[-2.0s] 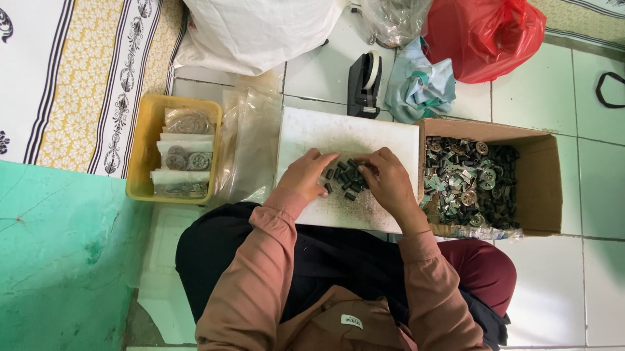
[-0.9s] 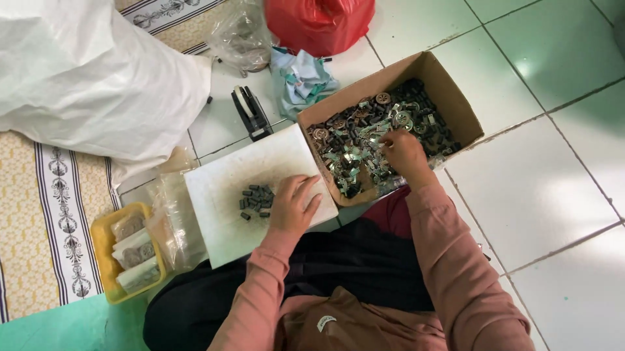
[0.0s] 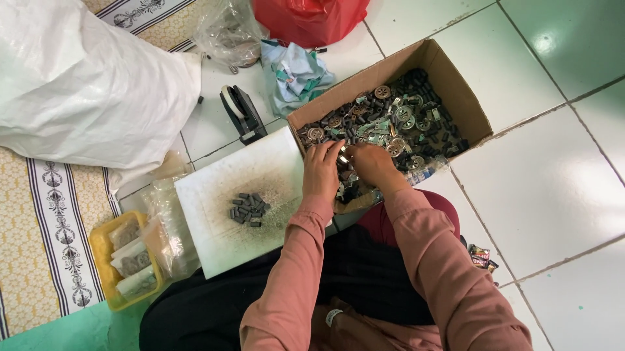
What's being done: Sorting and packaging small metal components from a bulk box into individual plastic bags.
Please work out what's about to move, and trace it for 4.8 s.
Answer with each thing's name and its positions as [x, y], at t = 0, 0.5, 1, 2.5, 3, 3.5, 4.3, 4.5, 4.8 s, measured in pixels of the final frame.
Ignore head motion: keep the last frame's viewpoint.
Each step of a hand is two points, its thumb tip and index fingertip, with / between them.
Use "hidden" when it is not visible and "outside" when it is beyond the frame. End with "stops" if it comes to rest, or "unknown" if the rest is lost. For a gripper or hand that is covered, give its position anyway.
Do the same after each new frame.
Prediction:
small dark component: hidden hidden hidden hidden [358, 127] [333, 148] [265, 211] hidden hidden
left hand: [335, 162]/[343, 140] [335, 159]/[341, 143] [334, 156]/[336, 145] [333, 151]/[329, 150] [333, 151]/[330, 146] [337, 154]/[331, 148] [255, 231]/[214, 205] [265, 224]/[224, 195] [262, 214]/[231, 192]
right hand: [356, 161]/[350, 156] [353, 170]/[351, 162] [345, 148]/[340, 146] [340, 151]/[339, 144] [363, 132]/[361, 123] [338, 149]/[336, 143] [269, 217]/[266, 208] [256, 221]/[252, 217] [259, 205]/[258, 197]

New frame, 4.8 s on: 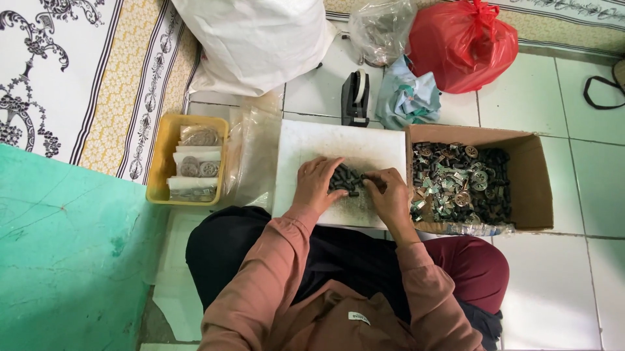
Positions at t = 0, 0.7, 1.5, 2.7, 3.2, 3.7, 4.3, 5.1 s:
clear plastic bag: hidden hidden hidden [262, 156] [262, 156] [260, 155] [256, 148] [328, 141]
left hand: [346, 190]/[343, 155] [354, 198]/[350, 158] [326, 164]/[319, 142] [311, 175]/[284, 155] [310, 175]/[286, 154] [311, 176]/[286, 154] [308, 173]/[284, 151] [289, 181]/[285, 173]
right hand: [366, 181]/[368, 175] [365, 179]/[362, 174] [376, 177]/[370, 170] [277, 124]/[257, 107] [273, 124]/[252, 106] [275, 123]/[263, 110] [268, 114]/[267, 108] [380, 115]/[385, 100]

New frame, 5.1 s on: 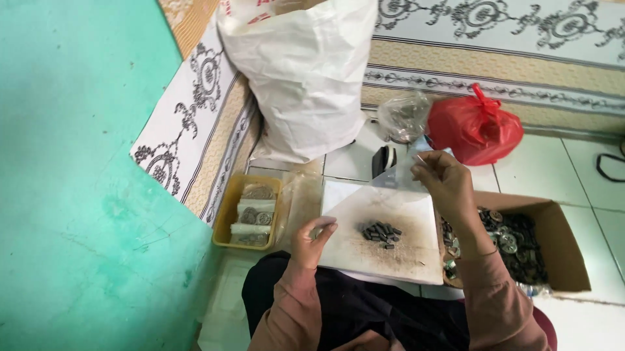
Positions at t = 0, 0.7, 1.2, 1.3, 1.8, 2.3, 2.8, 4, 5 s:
clear plastic bag: [373, 191] [299, 239] [324, 246] [312, 247] [317, 245] [314, 241] [316, 243] [365, 240] [355, 241]
pile of small dark components: [381, 233] [381, 233] [381, 233] [378, 231] [377, 230] [374, 229] [381, 228] hidden [486, 240]
left hand: [337, 226]/[334, 219] [330, 253]/[321, 253] [344, 246]/[342, 243] [341, 242]/[339, 240] [342, 240]/[338, 238] [341, 240]/[336, 238] [340, 242]/[336, 240] [368, 220]/[365, 224] [351, 216]/[355, 219]
right hand: [414, 170]/[417, 160] [325, 272]/[337, 250] [369, 249]/[372, 242] [386, 241]/[391, 228] [387, 241]/[394, 224] [383, 245]/[398, 237] [393, 232]/[403, 234] [391, 231]/[383, 227] [385, 215]/[385, 203]

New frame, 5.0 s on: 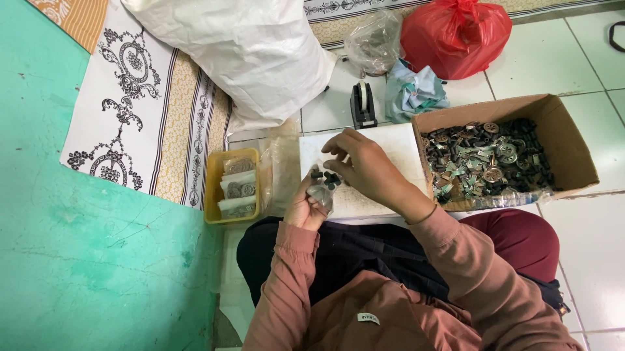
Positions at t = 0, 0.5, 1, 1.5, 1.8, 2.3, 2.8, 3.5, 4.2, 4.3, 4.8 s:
clear plastic bag: [319, 196] [319, 180] [316, 165] [336, 165] [346, 170] [354, 178] [357, 177] [348, 173] [344, 194] [344, 185] [347, 164]
pile of small dark components: [330, 177] [330, 177] [330, 177] [370, 168] [377, 168] [381, 182] [379, 169] hidden hidden hidden [361, 180]
left hand: [311, 173]/[316, 174] [308, 168]/[307, 161] [323, 174]/[321, 171] [323, 163]/[330, 172] [338, 170]/[348, 172] [338, 175]/[350, 176] [338, 177]/[349, 177] [337, 162]/[347, 164] [340, 174]/[341, 177] [342, 173]/[343, 175] [328, 158]/[333, 159]
right hand: [327, 165]/[326, 152] [332, 165]/[327, 156] [339, 147]/[334, 140] [362, 188]/[364, 176] [368, 188]/[366, 175] [374, 184]/[371, 173] [368, 149]/[369, 139] [357, 151]/[342, 150] [349, 172]/[339, 161] [351, 153]/[347, 138] [373, 191]/[366, 175]

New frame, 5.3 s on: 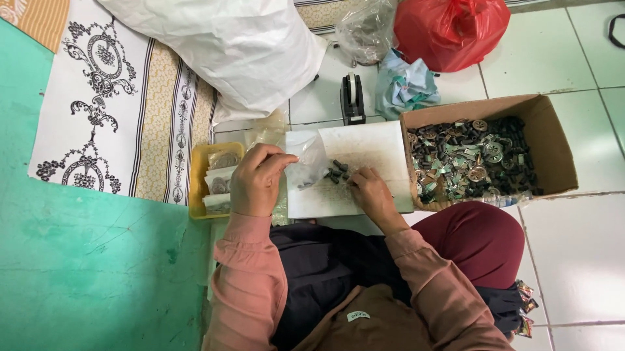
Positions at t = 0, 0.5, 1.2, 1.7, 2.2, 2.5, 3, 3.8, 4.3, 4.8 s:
clear plastic bag: [307, 160] [303, 157] [299, 162] stops
pile of small dark components: [338, 173] [338, 173] [337, 170] [324, 172] [324, 172] [324, 172] [324, 172] [324, 172] [331, 172] [340, 175]
right hand: [353, 187]/[350, 183] [357, 185]/[357, 179] [344, 174]/[348, 163] [339, 141]/[333, 131] [293, 150]/[283, 143] [351, 169]/[347, 165] [363, 200]/[357, 198] [365, 171]/[359, 164] [332, 178]/[339, 166] [341, 175]/[342, 170]

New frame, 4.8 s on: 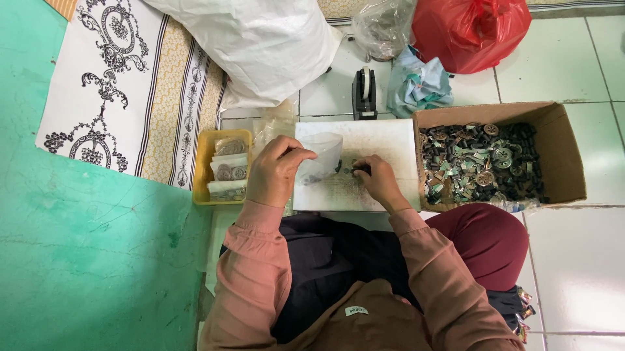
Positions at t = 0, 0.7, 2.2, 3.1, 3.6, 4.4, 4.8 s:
clear plastic bag: [320, 157] [312, 166] [314, 156] [316, 158] [311, 167] [311, 164] [316, 157]
pile of small dark components: [360, 170] [312, 143] hidden hidden hidden hidden hidden
right hand: [356, 170]/[357, 165] [322, 144]/[316, 137] [341, 178]/[331, 166] [369, 163]/[368, 153] [319, 150]/[319, 136] [322, 145]/[317, 137] [371, 179]/[358, 163]

